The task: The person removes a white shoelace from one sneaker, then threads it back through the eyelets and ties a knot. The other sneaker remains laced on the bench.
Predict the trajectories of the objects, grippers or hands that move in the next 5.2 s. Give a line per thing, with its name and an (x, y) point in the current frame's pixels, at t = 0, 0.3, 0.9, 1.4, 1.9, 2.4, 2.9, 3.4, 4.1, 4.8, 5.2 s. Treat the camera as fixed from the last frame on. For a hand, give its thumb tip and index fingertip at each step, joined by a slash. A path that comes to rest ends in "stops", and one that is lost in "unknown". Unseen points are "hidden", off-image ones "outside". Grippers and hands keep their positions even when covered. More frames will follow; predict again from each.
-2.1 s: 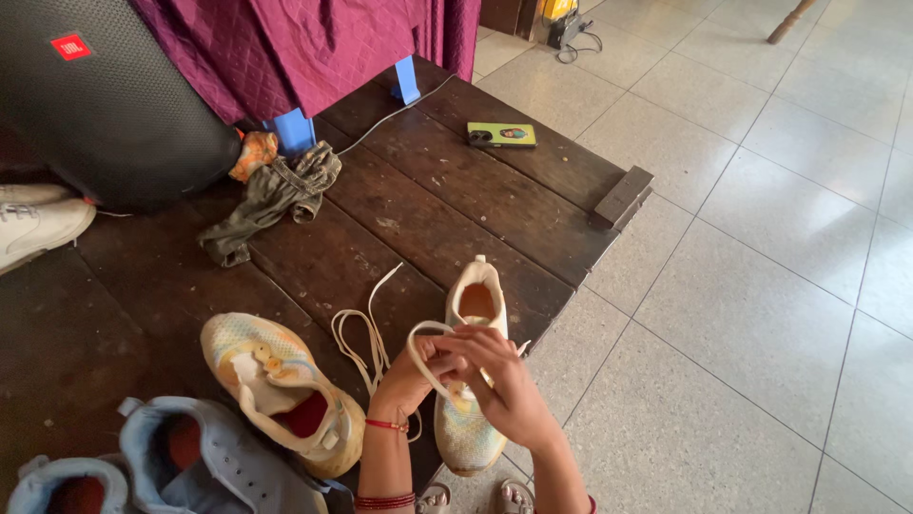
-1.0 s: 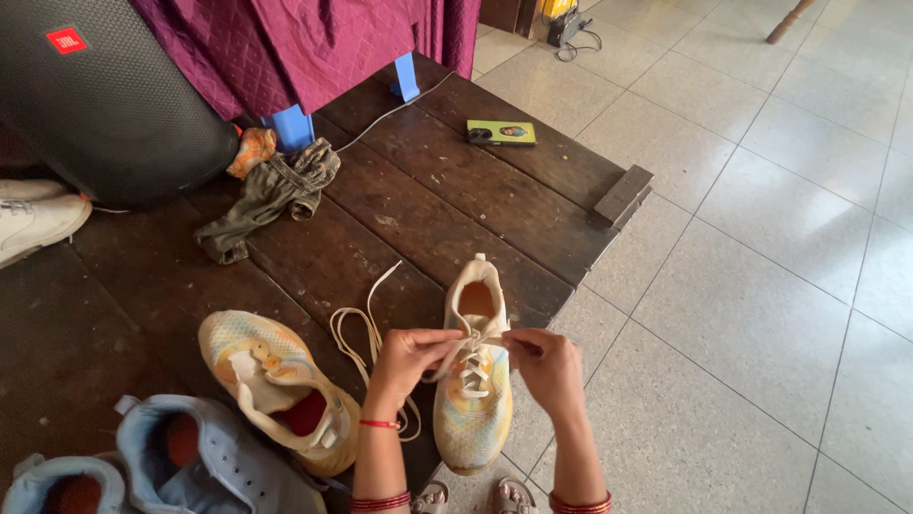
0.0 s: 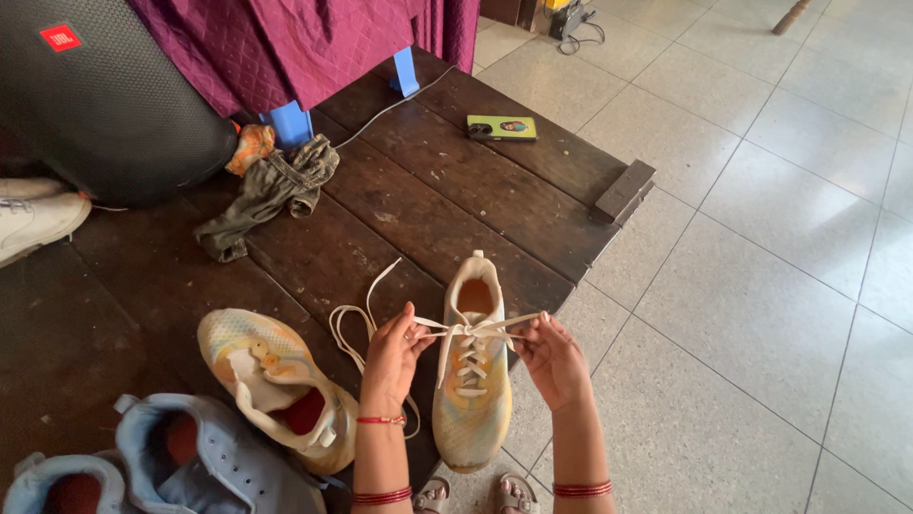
white and yellow sneaker: (472, 366) (472, 366) (472, 366) (482, 364) (515, 256) (535, 254) stops
white and yellow sneaker: (278, 390) (278, 390) (278, 390) (278, 390) (278, 390) (295, 379) (327, 339) (393, 326) (420, 359) (424, 351) (424, 351)
white shoelace: (359, 337) (359, 337) (359, 337) (359, 337) (359, 337) (359, 337) (386, 383) (470, 397) (556, 371) (522, 361) (500, 354)
white shoelace: (472, 337) (474, 336) (477, 338) (491, 350) (527, 251) (530, 239) stops
left hand: (407, 302)/(408, 329) (412, 306)/(407, 328) (425, 313)/(416, 305) (507, 399)/(444, 302) (394, 345)/(338, 311) (342, 353)/(271, 356) (348, 366)/(342, 336) (364, 343)/(381, 321) (380, 332)/(382, 331) (450, 323)/(461, 324) (307, 307)/(341, 318)
right hand: (547, 317)/(537, 327) (552, 315)/(545, 324) (553, 317)/(542, 318) (478, 324)/(472, 316) (564, 253)/(556, 253) (420, 344)/(426, 320) (425, 359)/(435, 354) (482, 372)/(497, 370) (550, 332)/(544, 325) (555, 342)/(551, 332) (663, 326)/(668, 309)

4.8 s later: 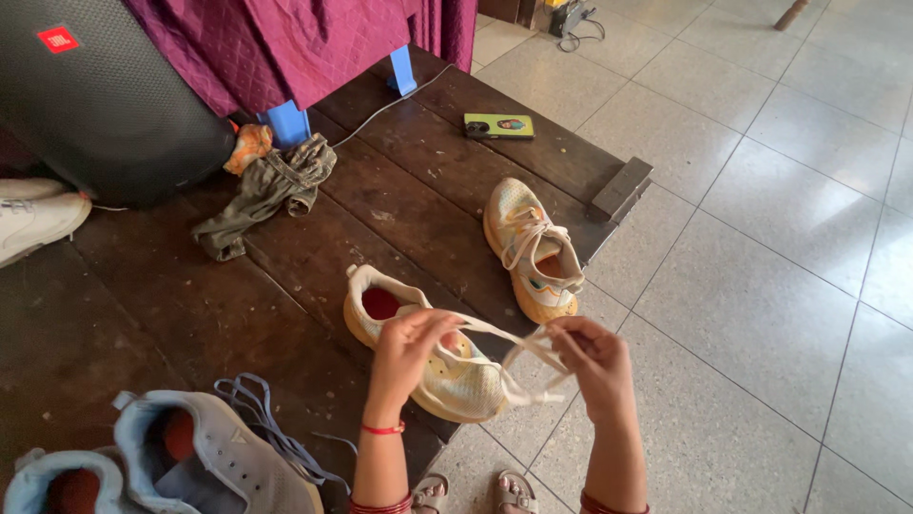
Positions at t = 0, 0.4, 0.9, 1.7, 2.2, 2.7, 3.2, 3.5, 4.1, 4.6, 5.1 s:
white and yellow sneaker: (424, 347) (424, 347) (424, 347) (424, 347) (424, 344) (428, 343) (414, 357) (427, 358) (443, 359) stops
white shoelace: (514, 354) (491, 347) (457, 347) (493, 387) (515, 343) (522, 346) (513, 332) (515, 338) (529, 342) (527, 338) (521, 342)
left hand: (449, 318)/(460, 319) (309, 303)/(343, 314) (483, 368)/(477, 388) (466, 373)/(470, 366) (442, 381)/(445, 348) (440, 383)/(439, 335) (454, 367)/(435, 332) (469, 364)/(456, 359) (480, 351)/(467, 366) (480, 346)/(474, 346) (479, 350)/(470, 358)
right hand: (554, 337)/(551, 327) (662, 321)/(667, 304) (477, 383)/(472, 333) (507, 387)/(502, 345) (472, 369)/(474, 361) (473, 379)/(471, 372) (475, 372)/(478, 368) (478, 370)/(485, 369) (488, 369)/(488, 360) (482, 374)/(503, 339) (481, 376)/(500, 347)

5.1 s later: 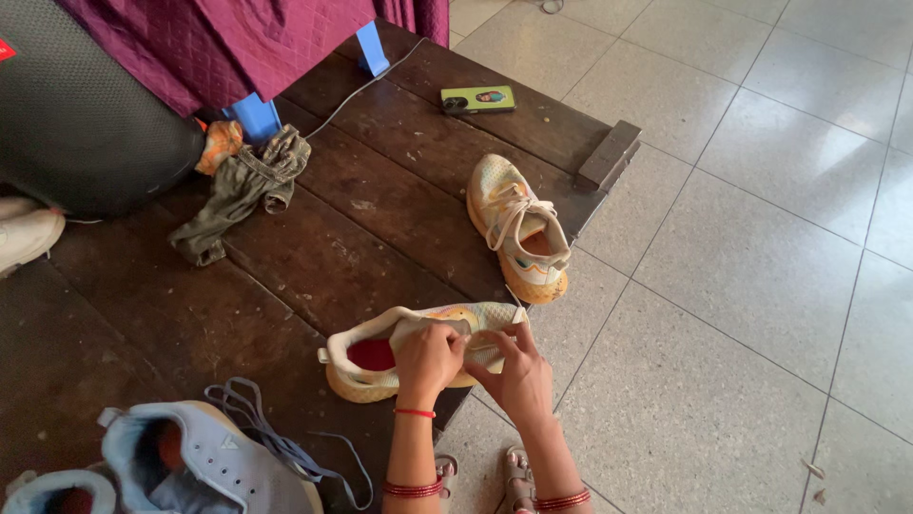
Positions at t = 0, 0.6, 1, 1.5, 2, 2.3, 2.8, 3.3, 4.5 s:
white shoelace: (494, 330) (485, 331) (492, 329) (489, 325) (366, 335) (305, 383) (507, 347) (508, 334) (464, 319)
left hand: (465, 337)/(457, 345) (455, 326)/(449, 335) (461, 321)/(455, 328) (462, 321)/(458, 327) (194, 370)/(210, 362) (46, 463)/(73, 446) (485, 316)/(480, 311) (485, 328)/(471, 342) (416, 297)/(438, 314)
right hand: (466, 364)/(484, 332) (464, 359)/(524, 307) (466, 358)/(481, 340) (463, 354)/(498, 300) (459, 350)/(498, 306) (465, 355)/(496, 312) (588, 332)/(586, 325) (569, 329)/(573, 325) (529, 329)/(524, 319)

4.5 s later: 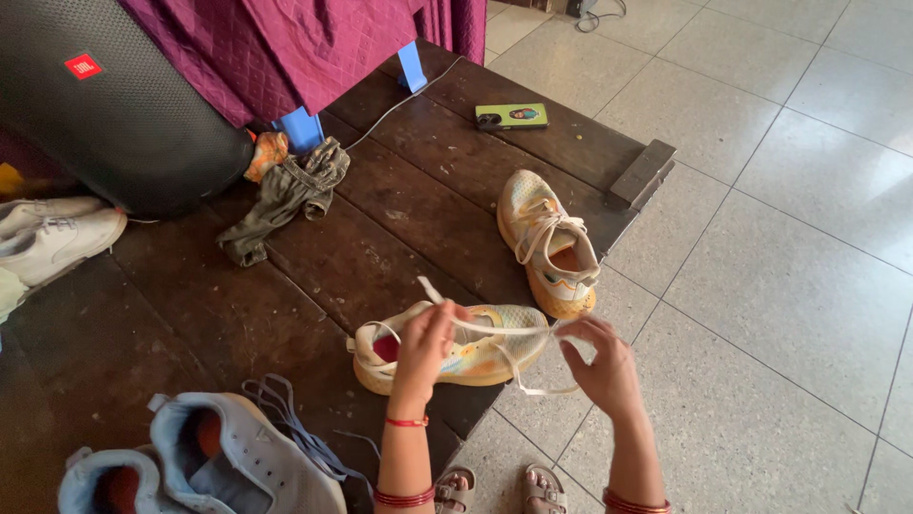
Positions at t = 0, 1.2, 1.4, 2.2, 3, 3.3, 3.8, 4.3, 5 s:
white shoelace: (496, 331) (485, 340) (490, 344) (492, 358) (494, 360) (494, 360) (389, 323) (460, 352) (412, 329)
left hand: (451, 306)/(471, 324) (476, 316)/(470, 334) (475, 318)/(468, 341) (485, 323)/(475, 342) (488, 331)/(490, 326) (488, 329)/(489, 326) (296, 335)/(295, 332) (441, 327)/(436, 325) (359, 328)/(357, 325)
right hand: (561, 345)/(556, 334) (503, 323)/(500, 312) (501, 331)/(496, 316) (506, 330)/(500, 320) (504, 339)/(500, 319) (497, 355)/(500, 315) (496, 354)/(500, 319) (524, 317)/(511, 313) (536, 309)/(511, 315)

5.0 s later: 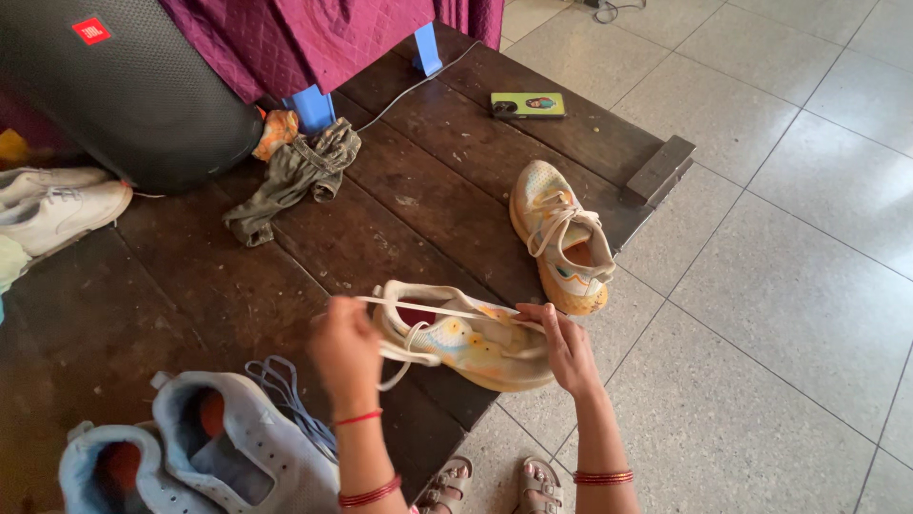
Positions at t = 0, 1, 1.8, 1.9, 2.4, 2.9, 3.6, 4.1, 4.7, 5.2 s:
white and yellow sneaker: (466, 338) (443, 350) (443, 350) (443, 350) (457, 347) (461, 341) stops
white shoelace: (421, 317) (246, 328) (276, 339) (284, 308) (535, 146) (597, 213) (522, 359) (523, 345) (520, 352) (497, 340)
left hand: (367, 314)/(365, 311) outside (95, 208)/(106, 265) (123, 147)/(167, 210) outside (567, 61)/(604, 113) (526, 343)/(521, 347) (399, 315)/(395, 306) (483, 389)/(476, 375) (471, 347)/(455, 346)
right hand: (549, 302)/(522, 307) (480, 373)/(511, 312) (484, 370)/(505, 313) (485, 368)/(506, 313) (486, 369)/(507, 316) (514, 329)/(508, 327) (529, 366)/(528, 328) (641, 318)/(629, 311) (617, 313)/(607, 288) (538, 313)/(534, 293)

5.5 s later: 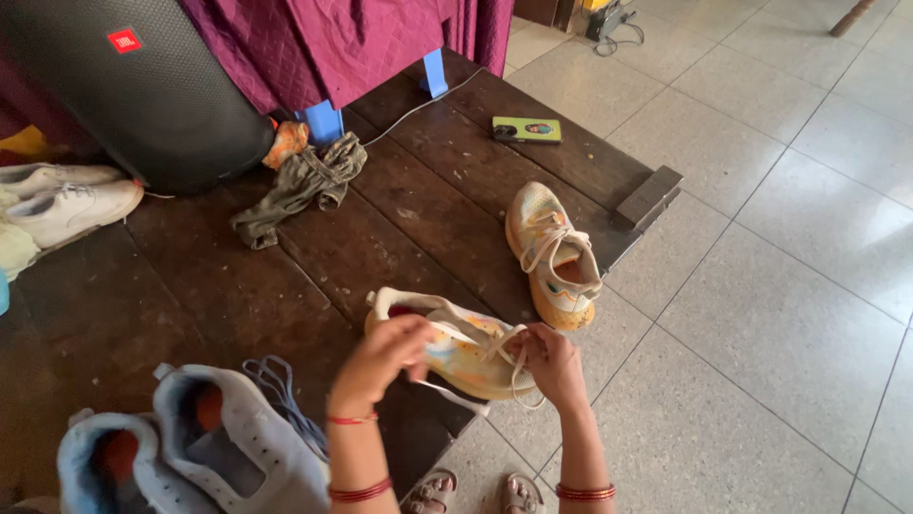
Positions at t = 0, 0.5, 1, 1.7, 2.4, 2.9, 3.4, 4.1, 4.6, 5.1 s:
white shoelace: (492, 357) (431, 291) (461, 330) (460, 326) (478, 325) (468, 325) (467, 323) (470, 320) (468, 320) (465, 326)
left hand: (427, 328)/(432, 345) (380, 190)/(363, 164) (441, 333)/(454, 334) (444, 315)/(445, 313) (467, 347)/(458, 349) (466, 368)/(465, 339) (466, 366)/(466, 356) (467, 360)/(468, 349) (479, 371)/(466, 365) (421, 364)/(416, 361)
right hand: (530, 335)/(522, 332) (525, 330)/(519, 339) (545, 341)/(539, 331) (516, 337)/(518, 321) (550, 323)/(543, 318) (492, 353)/(487, 349) (486, 348)/(488, 341) (483, 355)/(488, 356) (489, 350)/(493, 360) (478, 390)/(501, 361)

